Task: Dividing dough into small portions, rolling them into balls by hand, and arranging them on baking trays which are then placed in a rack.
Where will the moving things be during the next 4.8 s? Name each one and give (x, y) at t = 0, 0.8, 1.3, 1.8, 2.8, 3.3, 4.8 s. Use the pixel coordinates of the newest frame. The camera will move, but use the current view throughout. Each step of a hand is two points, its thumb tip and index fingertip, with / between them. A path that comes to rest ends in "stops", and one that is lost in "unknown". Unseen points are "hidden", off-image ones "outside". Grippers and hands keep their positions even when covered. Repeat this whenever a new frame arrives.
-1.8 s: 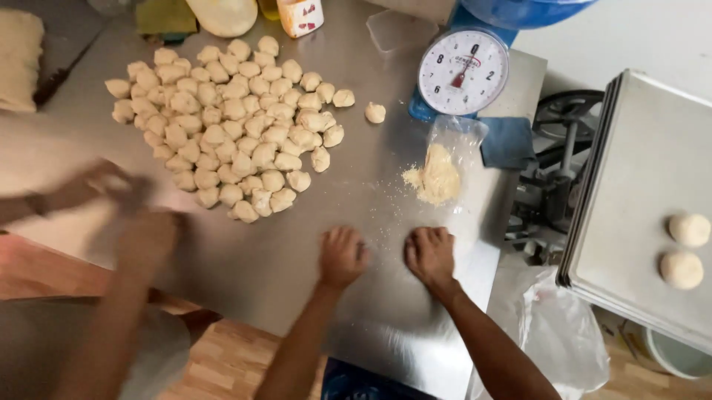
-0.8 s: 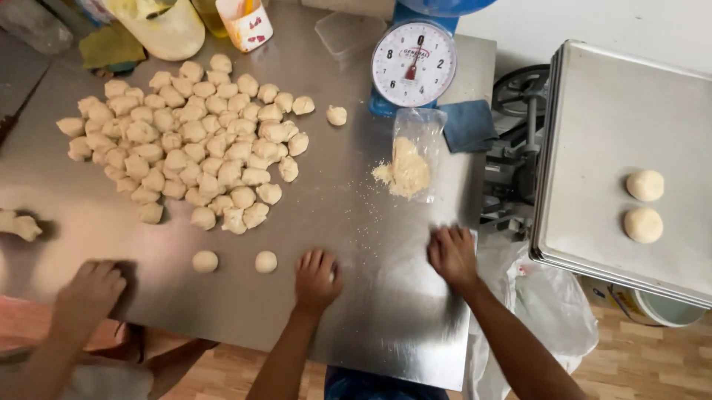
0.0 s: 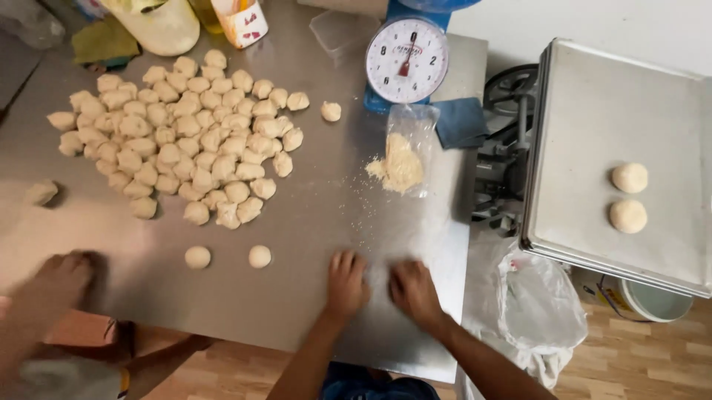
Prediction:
round dough ball: hidden hidden (355, 269) (343, 239) (362, 261) hidden (646, 124)
round dough ball: hidden hidden (408, 254) (362, 208) (413, 282) hidden outside
left hand: (363, 277)/(364, 270) (378, 256)/(372, 247) (365, 283)/(351, 259) (348, 249)/(345, 225) (366, 271)/(366, 248) (391, 238)/(386, 213) (650, 124)/(639, 103)
right hand: (393, 280)/(393, 279) (394, 246)/(397, 240) (400, 262)/(414, 244) (366, 211)/(357, 202) (403, 287)/(418, 270) (401, 239)/(412, 226) outside

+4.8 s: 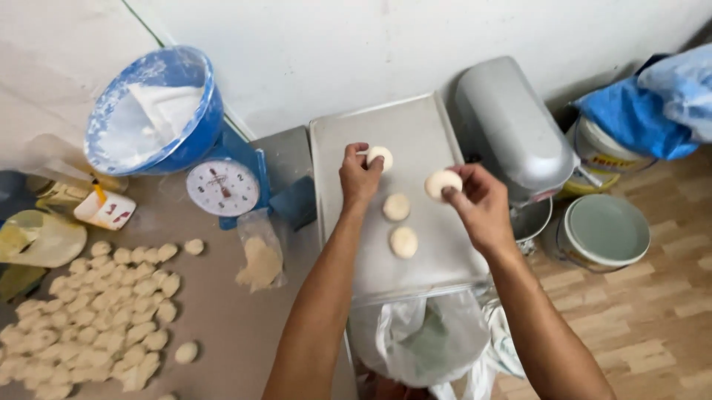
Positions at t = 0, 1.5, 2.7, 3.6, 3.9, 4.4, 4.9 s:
round dough ball: (443, 184) (377, 133) stops
round dough ball: outside outside outside (186, 395) (196, 325) (226, 292) (227, 376)
round dough ball: hidden outside outside (238, 354) (230, 293) (267, 323) (280, 384)
left hand: (379, 159)/(364, 148) (366, 148)/(363, 151) outside (175, 388)/(180, 384) (191, 334)/(192, 314) (225, 303)/(223, 287) (234, 388)/(226, 354)
right hand: (443, 190)/(447, 173) (396, 131)/(377, 128) (251, 376)/(227, 352) (231, 364)/(240, 344) (226, 303)/(230, 290) (258, 326)/(272, 313) (261, 396)/(278, 369)

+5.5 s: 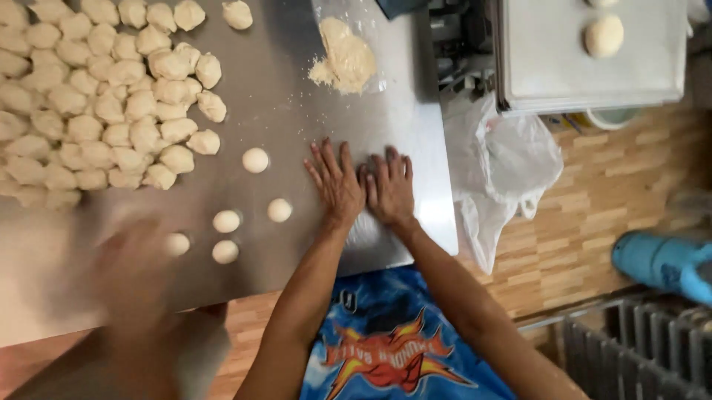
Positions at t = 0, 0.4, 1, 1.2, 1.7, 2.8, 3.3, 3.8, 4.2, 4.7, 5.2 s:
round dough ball: (348, 198) (347, 208) (491, 121) (575, 43) (566, 34) stops
round dough ball: (404, 203) (399, 209) (511, 199) (684, 70) (632, 38) stops
round dough ball: hidden hidden hidden hidden hidden hidden hidden (237, 158) (260, 149) (286, 139) (344, 93)
round dough ball: (279, 210) (279, 210) (279, 210) (279, 210) (279, 210) (279, 210) (336, 203) (396, 195) (323, 77) (378, 124) (419, 208)
left hand: (363, 168)/(346, 145) (350, 167)/(351, 164) (488, 128)/(473, 105) (569, 44)/(562, 19) (566, 30)/(561, 13) (439, 187)/(439, 173) (269, 249)/(274, 241) (334, 161)/(333, 155) (265, 156)/(253, 139) (301, 139)/(279, 133) (347, 106)/(341, 88)
right hand: (367, 175)/(371, 154) (416, 175)/(406, 157) (508, 210)/(510, 187) (689, 75)/(692, 53) (645, 26)/(634, 18) (499, 178)/(489, 158) (277, 224)/(265, 219) (388, 182)/(387, 185) (319, 87)/(327, 62) (366, 129)/(382, 117) (414, 208)/(423, 198)

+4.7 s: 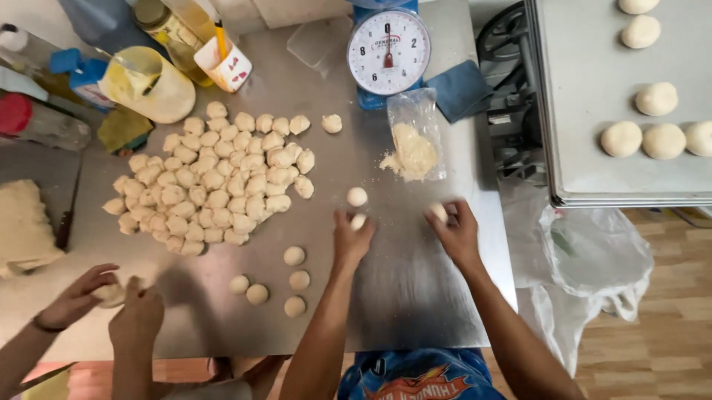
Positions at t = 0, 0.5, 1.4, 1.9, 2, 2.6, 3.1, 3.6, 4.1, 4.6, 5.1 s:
round dough ball: (358, 221) (409, 186) (384, 237) (414, 238) (407, 239) (381, 272) (381, 272) (445, 242) (615, 97) stops
round dough ball: (438, 211) (477, 292) (468, 283) (497, 303) (491, 300) (455, 282) (455, 282) (541, 286) (701, 90) (697, 96) (697, 96)
left hand: (371, 221)/(354, 214) (412, 195)/(407, 180) (394, 246)/(387, 225) (415, 250)/(423, 241) (402, 249)/(409, 235) (366, 250)/(363, 240) (381, 235)/(383, 224) (446, 248)/(433, 236) (613, 94)/(601, 82) (709, 120)/(695, 86) (630, 119)/(634, 103)
right hand: (427, 216)/(443, 205) (471, 292)/(481, 283) (458, 284)/(471, 269) (487, 300)/(499, 289) (482, 299)/(495, 288) (456, 254)/(461, 234) (459, 251)/(451, 238) (536, 297)/(541, 271) (701, 90)/(702, 79) outside outside

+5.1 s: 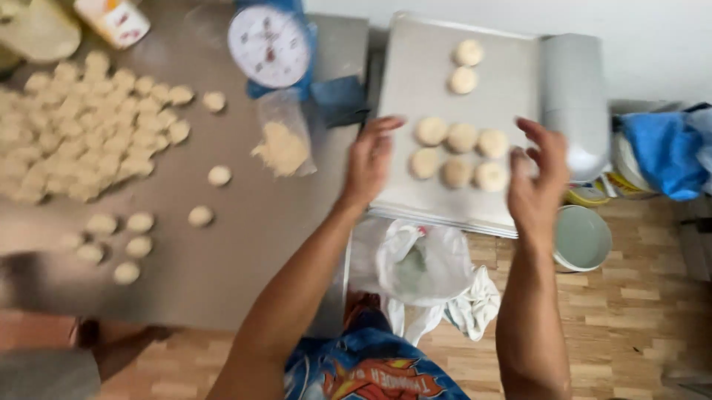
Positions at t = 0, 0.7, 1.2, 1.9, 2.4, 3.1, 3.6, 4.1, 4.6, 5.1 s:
round dough ball: (200, 216) (190, 213) (204, 228) (241, 193) (268, 167) (247, 246) (249, 247) (251, 249) (343, 133) (429, 71)
round dough ball: (219, 174) (228, 168) (236, 163) (254, 160) (277, 190) (291, 257) (294, 259) (296, 260) (439, 161) (484, 87)
left hand: (389, 137)/(401, 126) (182, 212)/(173, 191) (208, 232)/(194, 221) (252, 202)/(253, 194) (262, 172)/(262, 159) (242, 257)/(246, 234) (269, 215)/(262, 194) (245, 254)/(247, 238) (342, 135)/(336, 118) (433, 65)/(431, 57)
right hand: (510, 151)/(515, 122) (199, 174)/(200, 154) (232, 177)/(233, 154) (249, 166)/(251, 151) (269, 186)/(286, 181) (278, 264)/(294, 242) (275, 223)/(284, 209) (300, 262)/(293, 255) (429, 176)/(441, 147) (487, 84)/(484, 74)

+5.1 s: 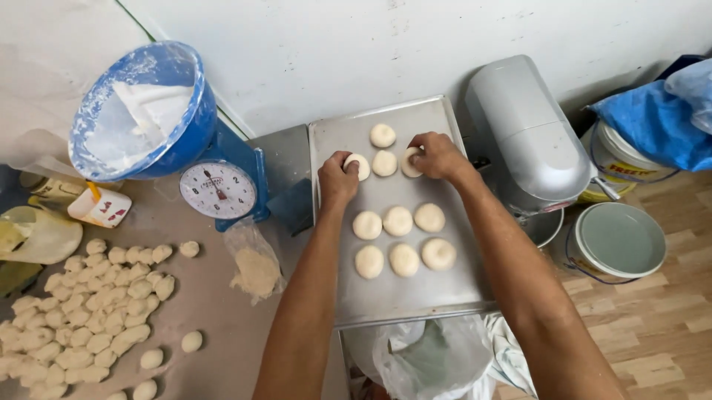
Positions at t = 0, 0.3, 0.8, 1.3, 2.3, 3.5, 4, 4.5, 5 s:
round dough ball: (151, 359) (151, 359) (151, 359) (151, 359) (184, 374) (211, 332) (210, 385) (200, 384) (235, 388)
round dough ball: (191, 341) (191, 341) (191, 341) (191, 341) (214, 314) (263, 371) (266, 377) hidden hidden
left hand: (354, 163)/(351, 155) (351, 158)/(343, 149) (359, 186)/(357, 167) (190, 396)/(191, 392) (185, 385)/(173, 372) (201, 333)/(211, 318) (212, 392)/(207, 364) (229, 339)/(220, 323) (230, 391)/(226, 378)
right hand: (413, 160)/(408, 150) (415, 151)/(410, 133) (431, 174)/(424, 156) (220, 360)/(199, 345) (200, 330)/(202, 315) (247, 369)/(256, 353) (244, 387)/(262, 349) (239, 335)/(244, 321) (266, 392)/(273, 394)

